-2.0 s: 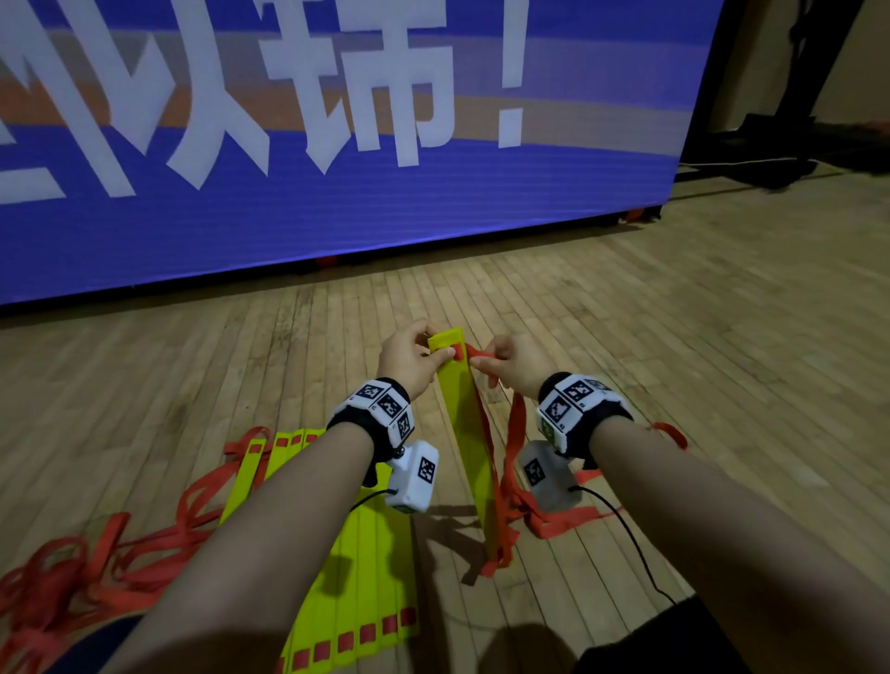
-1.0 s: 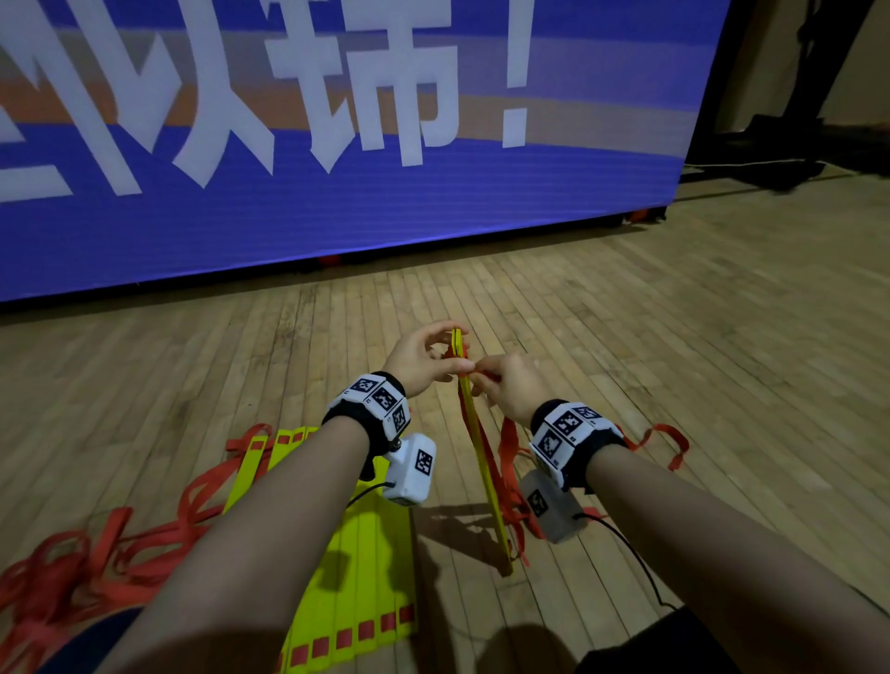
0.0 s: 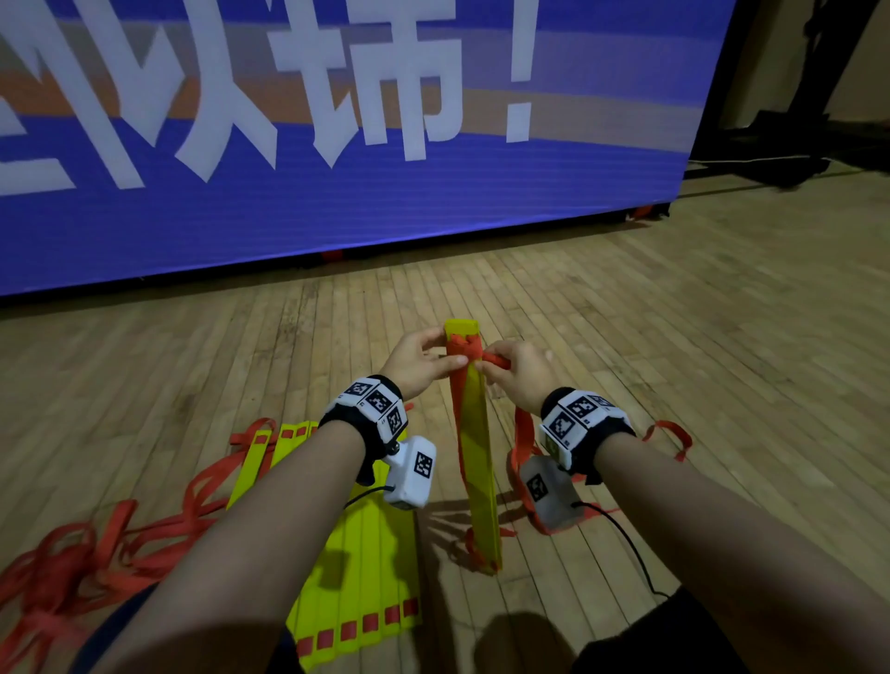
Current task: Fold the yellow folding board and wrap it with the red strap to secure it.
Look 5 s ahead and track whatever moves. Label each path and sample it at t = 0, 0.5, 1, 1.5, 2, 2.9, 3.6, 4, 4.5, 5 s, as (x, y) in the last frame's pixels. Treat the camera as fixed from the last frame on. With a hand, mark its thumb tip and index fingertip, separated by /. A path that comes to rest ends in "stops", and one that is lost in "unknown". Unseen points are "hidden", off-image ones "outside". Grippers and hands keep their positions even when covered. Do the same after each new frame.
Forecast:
folded stack of yellow slats: (474, 438) (447, 440) (445, 446) (434, 440) (433, 444) (432, 454) (433, 442) (430, 447) (448, 433) (445, 450)
red strap: (523, 431) (505, 436) (502, 435) (489, 425) (431, 363) (485, 430) (490, 435) (491, 445) (495, 431) (490, 434)
left hand: (462, 359)/(465, 335) (445, 381)/(443, 368) (444, 379)/(445, 376) (435, 386)/(433, 364) (436, 391)/(445, 364) (440, 409)/(440, 390) (440, 390)/(433, 377) (439, 391)/(432, 379) (432, 384)/(431, 371) (432, 382)/(431, 378)
right hand: (475, 358)/(484, 373) (457, 359)/(469, 379) (436, 360)/(468, 379) (426, 351)/(433, 370) (406, 364)/(442, 371) (428, 371)/(449, 380) (444, 366)/(443, 382) (424, 376)/(440, 385) (452, 352)/(464, 367) (449, 354)/(464, 369)

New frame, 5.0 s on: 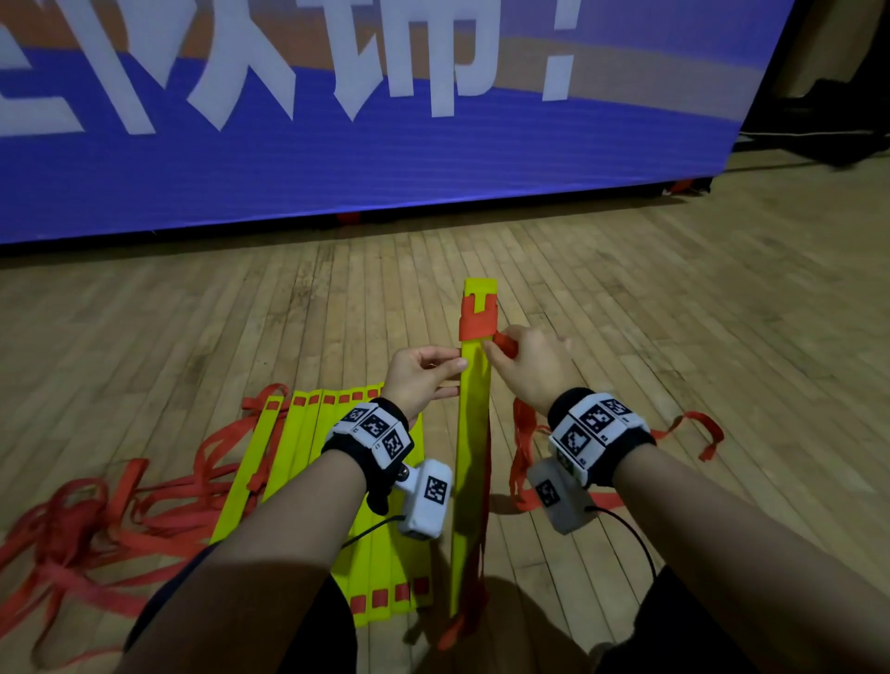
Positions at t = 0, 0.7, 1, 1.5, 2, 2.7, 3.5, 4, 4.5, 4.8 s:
left hand: (462, 363)/(462, 359) (481, 368)/(483, 351) (476, 361)/(478, 347) (478, 361)/(469, 353) (474, 354)/(473, 353) (466, 363)/(459, 363) (477, 371)/(466, 367) (476, 358)/(468, 336) (483, 366)/(476, 348) (482, 368)/(475, 362)
right hand: (484, 333)/(498, 350) (465, 345)/(488, 359) (488, 338)/(482, 345) (482, 349)/(475, 357) (482, 339)/(496, 361) (493, 352)/(493, 362) (462, 349)/(489, 373) (496, 339)/(486, 361) (487, 359)/(478, 365) (491, 366)/(485, 371)

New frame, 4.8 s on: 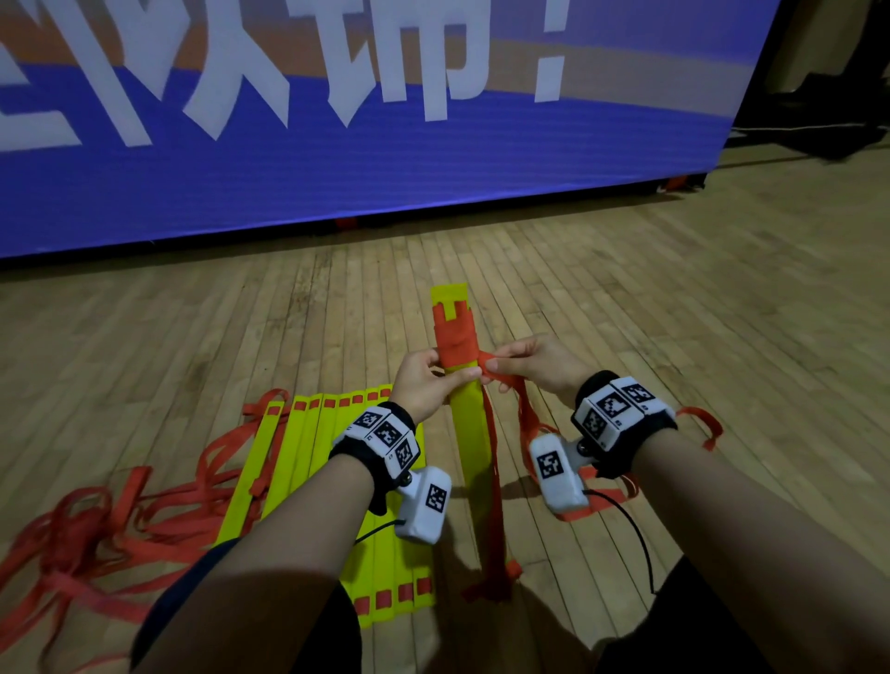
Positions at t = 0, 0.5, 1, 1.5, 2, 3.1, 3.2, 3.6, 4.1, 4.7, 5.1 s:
folded stack of yellow slats: (471, 431) (475, 436) (474, 429) (471, 426) (470, 429) (468, 453) (459, 459) (451, 465) (455, 452) (475, 447) (482, 444)
red strap: (526, 410) (507, 419) (508, 422) (509, 422) (510, 423) (503, 422) (503, 425) (457, 375) (456, 372) (453, 371) (466, 369)
left hand: (478, 367)/(471, 361) (474, 376)/(469, 368) (461, 360)/(465, 351) (438, 333)/(454, 332) (450, 335)/(459, 298) (461, 343)/(444, 310) (463, 345)/(452, 314) (463, 346)/(458, 311) (459, 346)/(446, 327) (448, 343)/(426, 339) (457, 361)/(446, 339)
right hand: (487, 365)/(480, 370) (478, 375)/(475, 379) (483, 372)/(480, 378) (483, 371)/(478, 375) (481, 375)/(476, 378) (471, 392)/(464, 403) (463, 398)/(462, 408) (454, 398)/(467, 412) (472, 383)/(472, 391) (452, 401)/(473, 411) (458, 395)/(481, 393)

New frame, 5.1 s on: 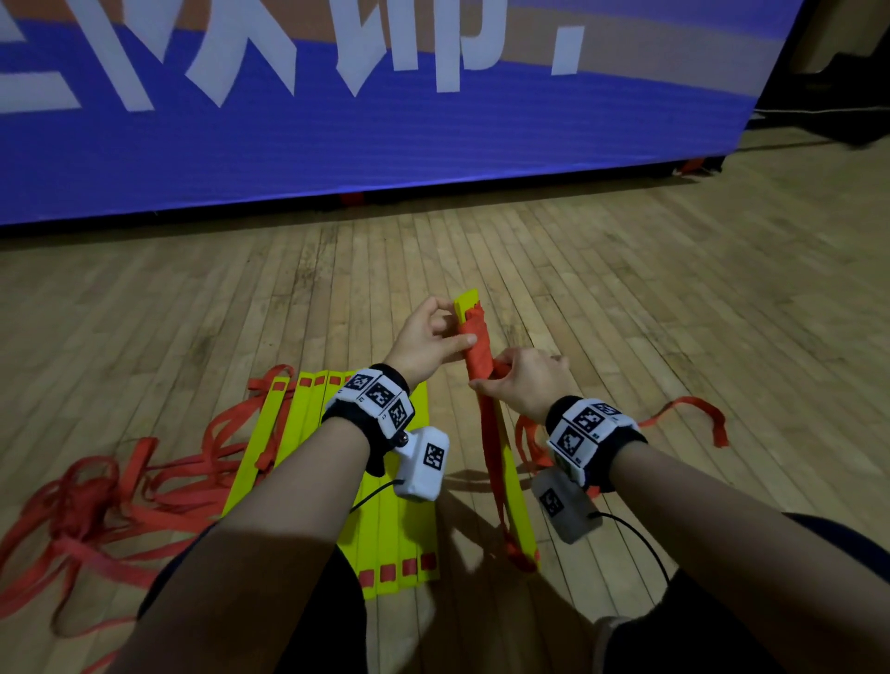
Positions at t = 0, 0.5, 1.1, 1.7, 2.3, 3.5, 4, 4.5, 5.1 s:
folded stack of yellow slats: (494, 424) (481, 423) (481, 422) (469, 427) (493, 430) (482, 433) (495, 441) (486, 438) (474, 423)
red strap: (478, 347) (476, 349) (469, 335) (465, 329) (471, 328) (460, 320) (466, 321) (491, 304) (504, 299)
left hand: (471, 339)/(460, 316) (473, 336)/(473, 309) (474, 337)/(471, 319) (465, 328)/(461, 315) (479, 323)/(462, 320) (478, 328)/(467, 320) (474, 336)/(467, 329) (482, 377)/(486, 367) (485, 376)/(485, 373)
right hand: (471, 373)/(493, 373) (469, 374)/(481, 381) (473, 360)/(492, 378) (483, 357)/(485, 377) (460, 372)/(500, 365) (487, 366)/(481, 383) (481, 373)/(504, 387) (495, 343)/(516, 362) (486, 335)/(504, 363)

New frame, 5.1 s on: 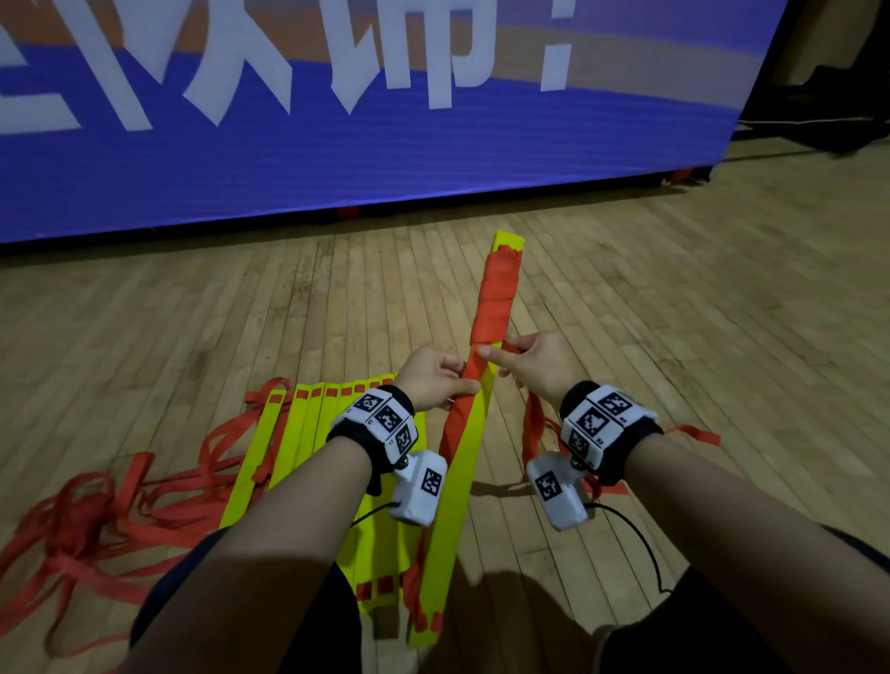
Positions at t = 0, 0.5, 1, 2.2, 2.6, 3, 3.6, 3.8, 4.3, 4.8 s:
folded stack of yellow slats: (467, 431) (474, 430) (479, 444) (484, 437) (491, 438) (494, 436) (474, 437) (476, 438) (494, 441) (481, 419)
left hand: (478, 385)/(477, 381) (486, 390)/(482, 383) (491, 379)/(497, 368) (487, 385)/(503, 378) (483, 395)/(500, 382) (487, 386)/(499, 378) (491, 382)/(498, 374) (494, 377)/(489, 374) (479, 381)/(480, 376) (484, 375)/(480, 374)
right hand: (477, 344)/(496, 371) (477, 348)/(505, 371) (488, 337)/(492, 357) (493, 348)/(493, 360) (498, 350)/(490, 355) (500, 343)/(503, 362) (503, 347)/(494, 362) (485, 347)/(487, 363) (498, 345)/(502, 369) (494, 355)/(504, 371)

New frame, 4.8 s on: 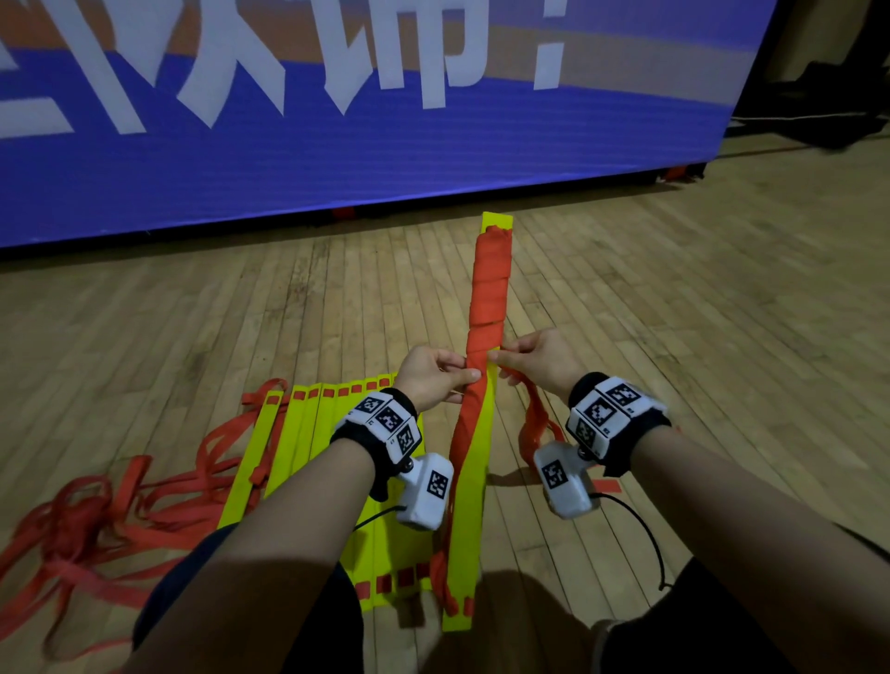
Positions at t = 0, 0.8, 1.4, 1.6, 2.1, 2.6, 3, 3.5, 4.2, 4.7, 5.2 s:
folded stack of yellow slats: (476, 417) (489, 415) (481, 412) (475, 416) (476, 423) (475, 418) (483, 419) (483, 414) (496, 417) (491, 414) (474, 409)
left hand: (478, 372)/(474, 371) (493, 391)/(495, 377) (493, 395)/(494, 380) (492, 390)/(480, 375) (482, 382)/(478, 376) (484, 382)/(469, 376) (493, 390)/(481, 377) (490, 392)/(494, 377) (483, 382)/(493, 371) (481, 383)/(483, 390) (478, 377)/(474, 386)
right hand: (488, 352)/(498, 369) (470, 352)/(495, 373) (480, 343)/(486, 356) (482, 342)/(492, 359) (499, 343)/(498, 358) (473, 349)/(497, 372) (482, 346)/(503, 365) (486, 338)/(485, 348) (493, 339)/(496, 347) (495, 339)/(492, 345) (494, 344)/(494, 355)

